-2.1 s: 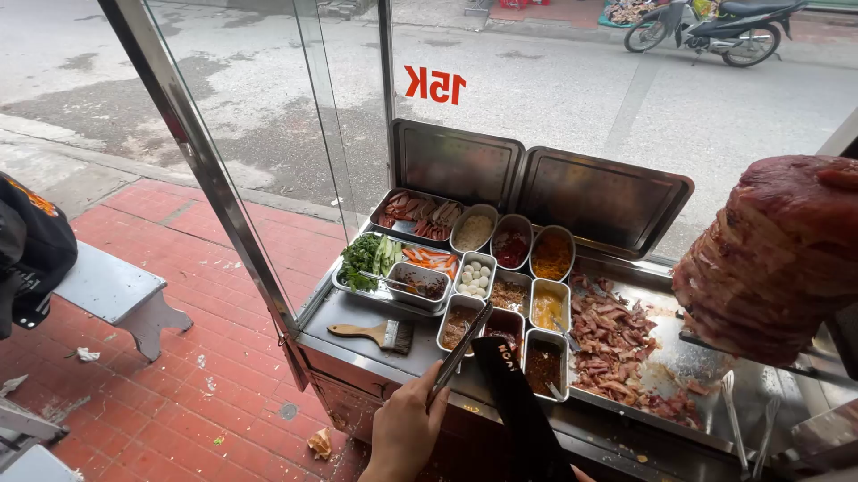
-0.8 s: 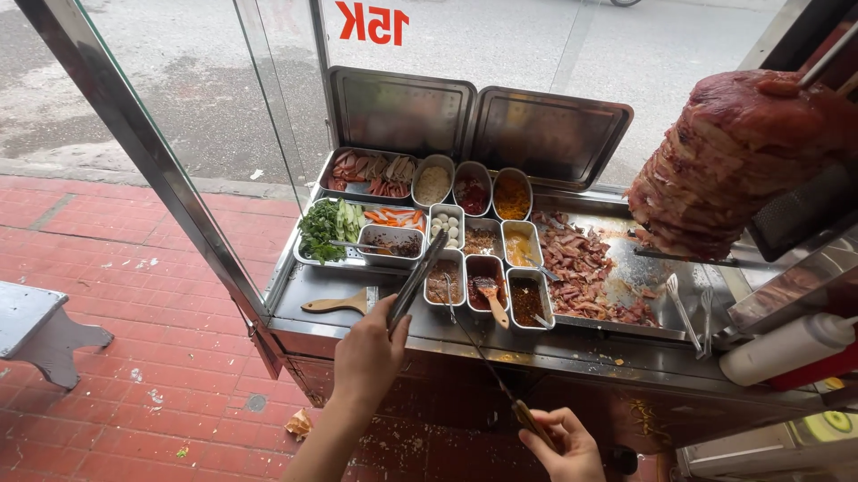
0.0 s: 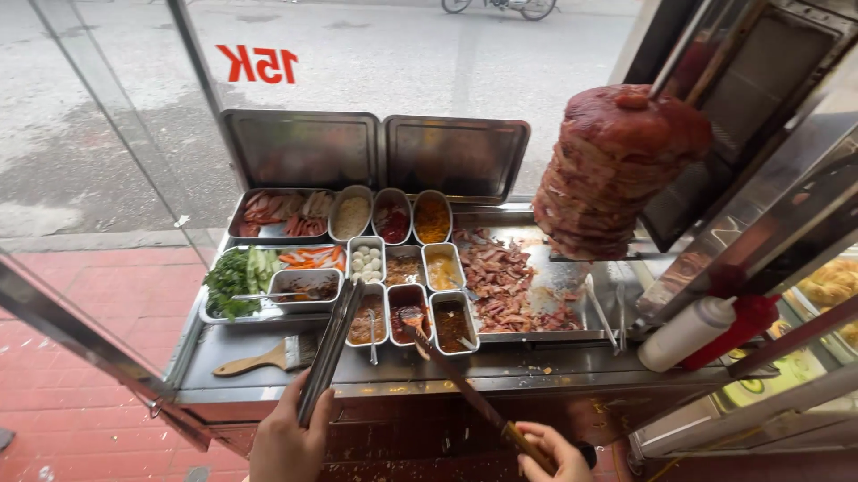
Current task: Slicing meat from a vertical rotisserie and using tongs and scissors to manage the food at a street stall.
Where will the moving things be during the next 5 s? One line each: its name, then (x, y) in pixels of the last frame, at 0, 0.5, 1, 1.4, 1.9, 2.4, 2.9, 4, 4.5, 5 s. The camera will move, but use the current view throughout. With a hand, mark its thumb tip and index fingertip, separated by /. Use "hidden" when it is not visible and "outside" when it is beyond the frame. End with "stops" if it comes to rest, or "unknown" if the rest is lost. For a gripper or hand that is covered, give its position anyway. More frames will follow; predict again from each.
long dark carving knife: (476, 399) (605, 121) (564, 216) (640, 161) (606, 144) (599, 166) (604, 137) (597, 134) (597, 139) (595, 142)
long metal tongs: (331, 348) (475, 350) (462, 329) (506, 270) (520, 208) (531, 209) stops
left hand: (332, 398)/(314, 371) (474, 392)/(453, 372) (462, 362)/(450, 355) (494, 296)/(499, 297) (512, 226)/(519, 229) (526, 226)/(531, 227) stops
right hand: (526, 458)/(516, 425) (608, 126)/(601, 137) (605, 281)/(604, 251) (656, 240)/(675, 204) (631, 210)/(638, 178) (623, 227)/(632, 198) (624, 204)/(634, 176) (616, 203)/(621, 179) stops

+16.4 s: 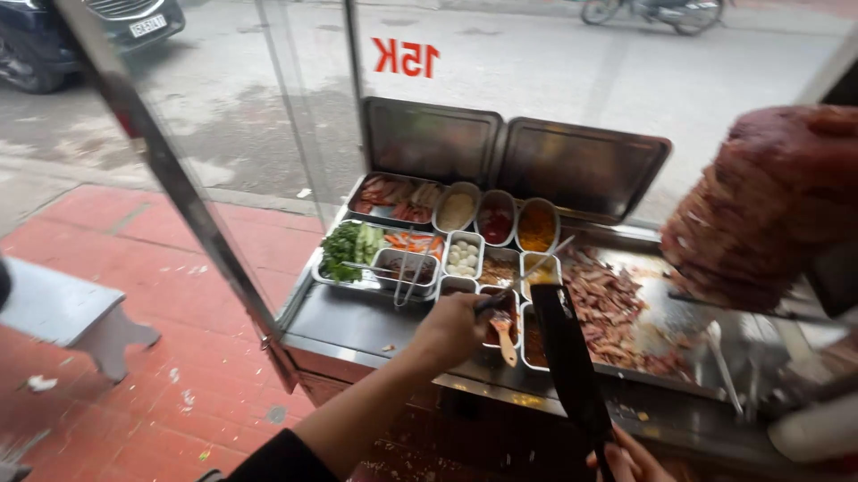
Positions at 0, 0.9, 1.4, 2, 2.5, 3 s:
long dark carving knife: hidden hidden (568, 338) (593, 387) (584, 357) (569, 392)
black-handled scissors: (512, 287) (521, 307) (502, 286) (498, 295) (497, 311) (473, 300)
left hand: (493, 325)/(503, 324) (519, 328)/(534, 315) (511, 305)/(521, 293) (496, 315)/(500, 309) (499, 332)/(504, 317) (478, 324)/(485, 312)

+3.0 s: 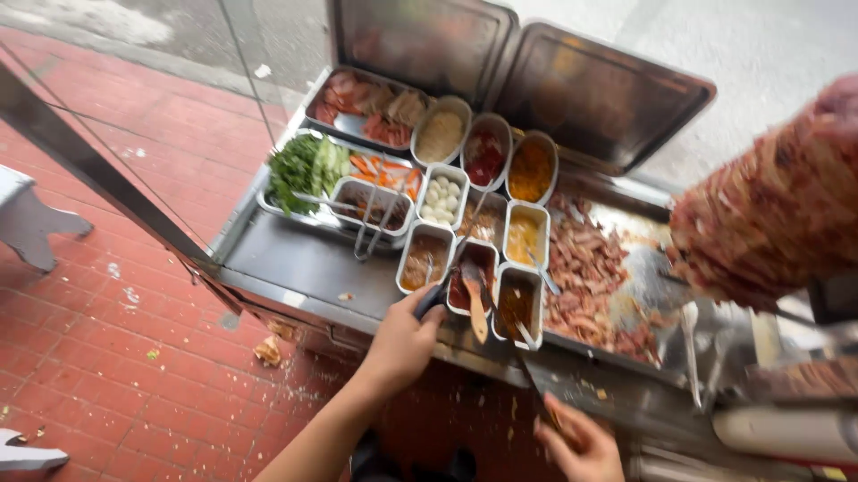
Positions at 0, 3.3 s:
long dark carving knife: (534, 386) outside
black-handled scissors: (444, 281) outside
left hand: (445, 315)/(457, 295) outside
right hand: (543, 418)/(549, 388) outside

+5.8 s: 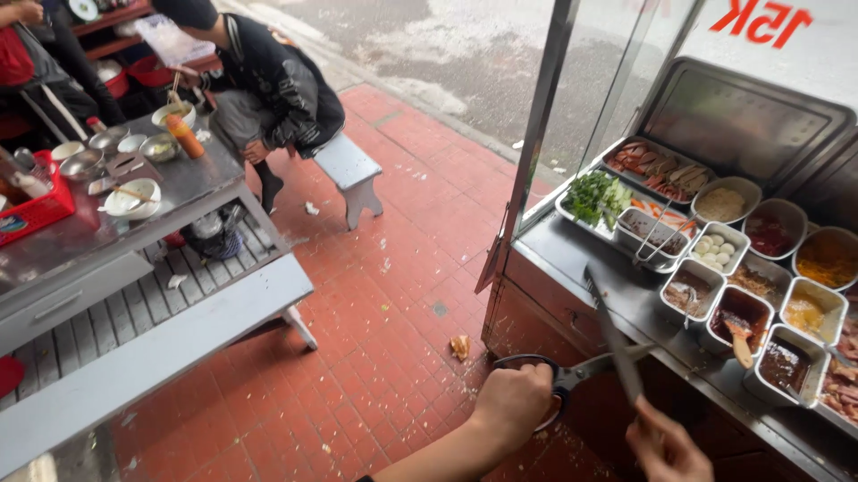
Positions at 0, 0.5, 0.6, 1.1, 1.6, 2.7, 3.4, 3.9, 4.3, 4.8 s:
long dark carving knife: (622, 359) (654, 375) (672, 379) (705, 347) (698, 404) outside (660, 458) outside (682, 409) outside
black-handled scissors: (568, 378) (586, 375) (585, 357) (609, 408) (605, 392) (574, 394) (585, 416) (554, 389) (600, 439) (519, 357)
left hand: (558, 397)/(537, 383) (568, 392)/(555, 377) (572, 373)/(554, 360) (583, 422)/(575, 412) (587, 418)/(569, 398) (560, 421)/(545, 407) (572, 443)/(555, 430) (547, 412)/(529, 405) (582, 463)/(570, 441) (515, 380)/(499, 372)
right hand: (628, 427)/(641, 401) (680, 436)/(682, 411) (699, 447)/(704, 419) (729, 419)/(729, 385) outside/(721, 451) outside outside outside outside/(692, 461) outside

